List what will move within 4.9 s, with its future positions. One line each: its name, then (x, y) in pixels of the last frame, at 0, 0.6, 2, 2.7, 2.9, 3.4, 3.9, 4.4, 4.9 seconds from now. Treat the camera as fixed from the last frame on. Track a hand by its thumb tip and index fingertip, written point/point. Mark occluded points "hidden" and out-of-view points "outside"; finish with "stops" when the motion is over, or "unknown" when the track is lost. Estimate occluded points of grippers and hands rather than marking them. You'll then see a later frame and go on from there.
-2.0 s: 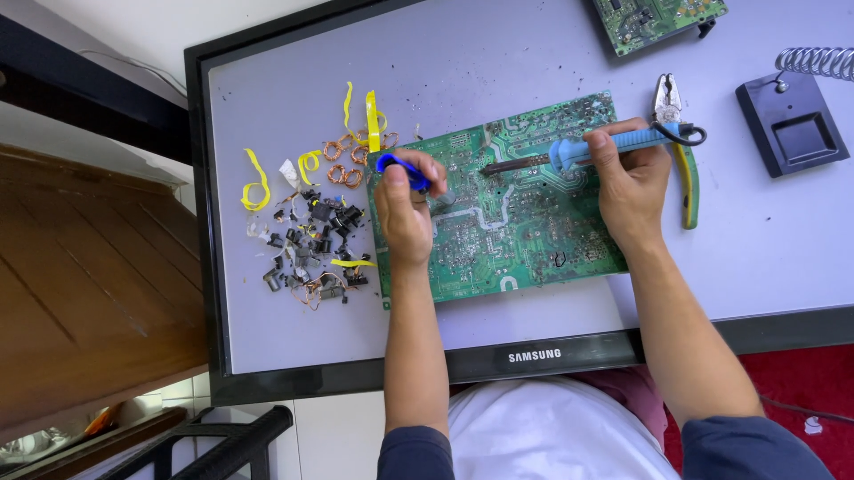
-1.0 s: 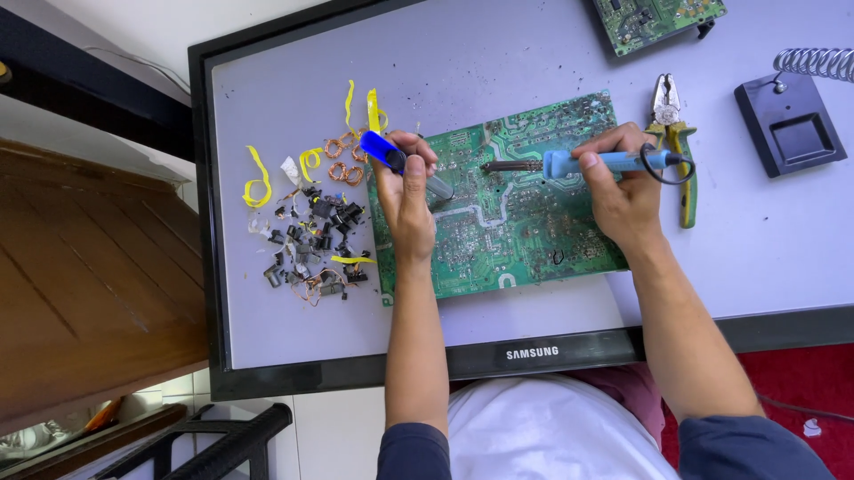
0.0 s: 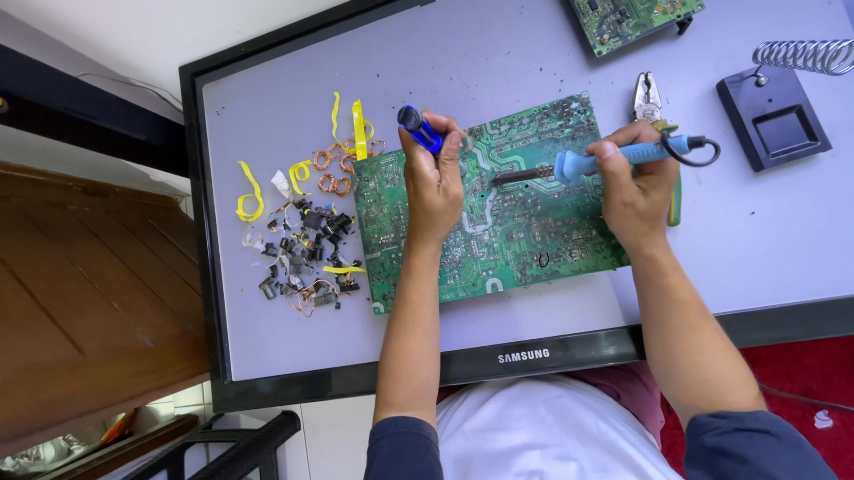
light blue soldering iron: (579, 164) (559, 159) (548, 182) (564, 155) (576, 152) (563, 156) (551, 167) (512, 159) (532, 126)
blue and grey desoldering pump: (431, 141) (387, 183) (381, 186) (399, 198) (403, 197) (402, 185) (397, 185) (394, 172) (404, 164)
left hand: (450, 133)/(447, 126) (394, 166)/(383, 156) (390, 171)/(381, 166) (370, 187)/(420, 207) (388, 190)/(424, 198) (406, 179)/(424, 171) (398, 181)/(419, 176) (388, 164)/(406, 160) (420, 153)/(398, 138)
right hand: (606, 140)/(598, 151) (584, 133)/(572, 145) (565, 175)/(562, 173) (584, 131)/(578, 142) (598, 127)/(597, 137) (581, 138)/(584, 143) (565, 161)/(566, 154) (505, 168)/(510, 158) (530, 102)/(549, 116)

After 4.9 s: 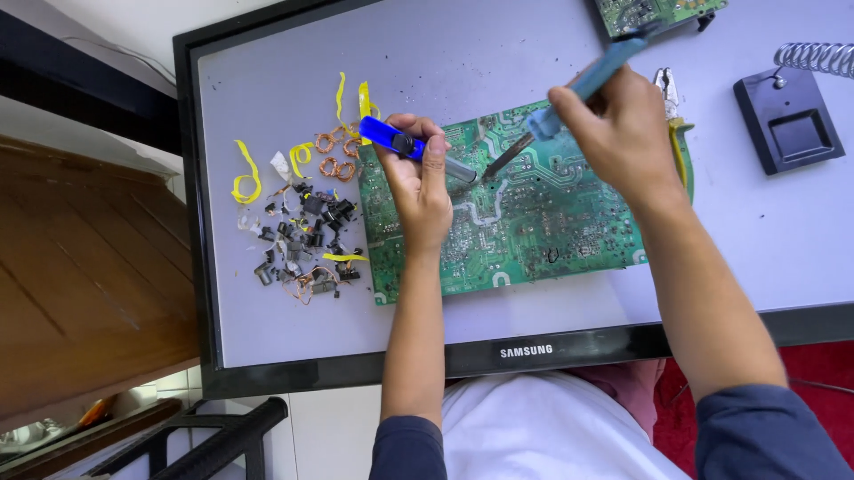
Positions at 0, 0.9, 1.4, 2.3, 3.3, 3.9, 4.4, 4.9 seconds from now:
light blue soldering iron: (551, 117) (596, 149) (580, 147) (564, 138) (496, 181) (593, 164) (598, 152) (584, 146)
blue and grey desoldering pump: (418, 151) (465, 154) (395, 184) (408, 161) (401, 148) (428, 150) (423, 158) (397, 181)
left hand: (435, 140)/(413, 123) (490, 153)/(483, 143) (350, 184)/(411, 186) (416, 160)/(442, 157) (420, 136)/(405, 123) (450, 142)/(436, 129) (448, 151)/(439, 138) (365, 169)/(422, 188)
right hand: (551, 92)/(569, 107) (615, 133)/(613, 131) (600, 122)/(605, 126) (570, 121)/(581, 115) (474, 188)/(483, 186) (608, 162)/(614, 147) (622, 133)/(626, 133) (602, 122)/(608, 126)

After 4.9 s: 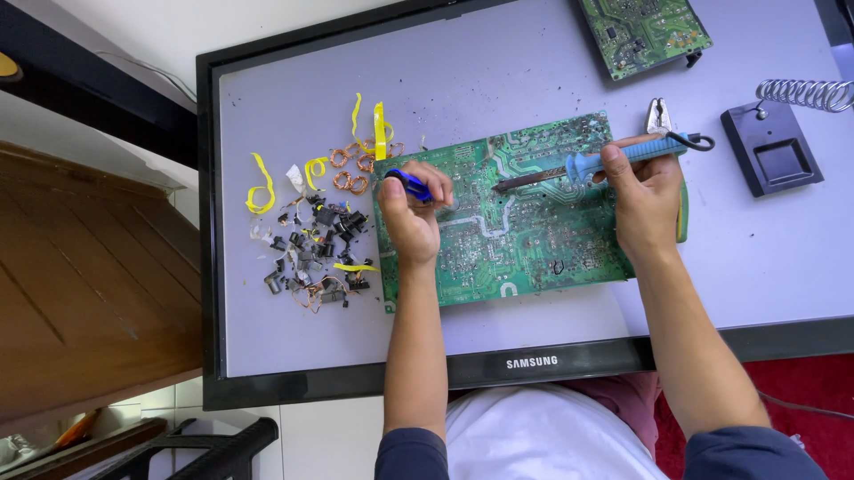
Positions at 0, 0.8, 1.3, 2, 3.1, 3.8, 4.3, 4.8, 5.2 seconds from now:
light blue soldering iron: (590, 164) (559, 155) (523, 157) (583, 148) (605, 159) (579, 170) (574, 170) (514, 138) (520, 172)
blue and grey desoldering pump: (418, 191) (422, 170) (425, 157) (440, 155) (403, 179) (417, 158) (408, 157) (408, 166) (414, 163)
left hand: (390, 178)/(440, 199) (425, 163)/(446, 160) (446, 146)/(434, 132) (459, 146)/(447, 128) (354, 171)/(415, 174) (424, 157)/(444, 156) (413, 154)/(435, 158) (398, 153)/(422, 151) (435, 154)/(417, 138)
right hand: (607, 143)/(611, 146) (552, 153)/(563, 141) (502, 171)/(512, 159) (593, 128)/(601, 134) (628, 132)/(624, 143) (596, 142)/(599, 154) (578, 157)/(586, 155) (496, 127)/(534, 131) (503, 174)/(520, 169)

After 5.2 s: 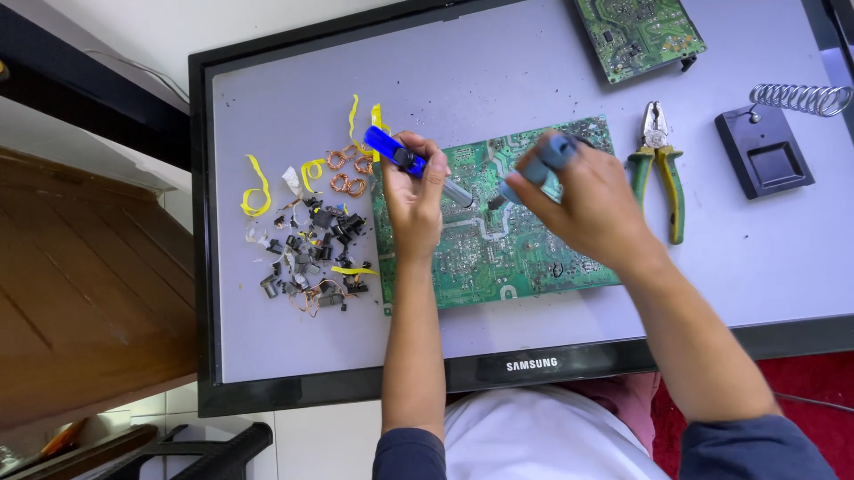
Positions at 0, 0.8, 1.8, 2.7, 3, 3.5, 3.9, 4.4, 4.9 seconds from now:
light blue soldering iron: (526, 177) (614, 189) (562, 161) (571, 162) (572, 165) (568, 164) (560, 180) (563, 170) (564, 170)
blue and grey desoldering pump: (419, 168) (462, 169) (405, 167) stops
left hand: (440, 159)/(422, 142) (487, 170)/(483, 160) (420, 153)/(419, 150) stops
right hand: (508, 179)/(526, 174) (627, 174)/(632, 176) (572, 144)/(576, 147) (587, 135)/(589, 144) (586, 137)/(589, 145) (584, 140)/(586, 150) (575, 159)/(578, 164) (579, 146)/(581, 154) (573, 147)/(581, 151)

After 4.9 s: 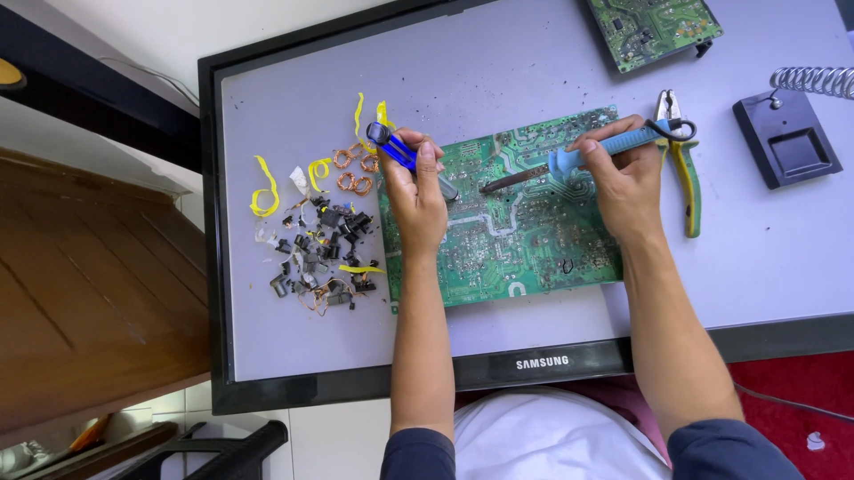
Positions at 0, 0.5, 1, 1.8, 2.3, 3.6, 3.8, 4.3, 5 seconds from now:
light blue soldering iron: (571, 160) (571, 165) (579, 160) (583, 160) (589, 156) (584, 155) (576, 158) (572, 159) (582, 154)
right hand: (580, 136)/(589, 141) (584, 150)/(598, 150) (593, 137)/(605, 140) (592, 131)/(613, 136) (605, 129)/(618, 135) (598, 128)/(611, 135) (589, 133)/(601, 139) (584, 136)/(595, 141) (597, 128)/(605, 135)

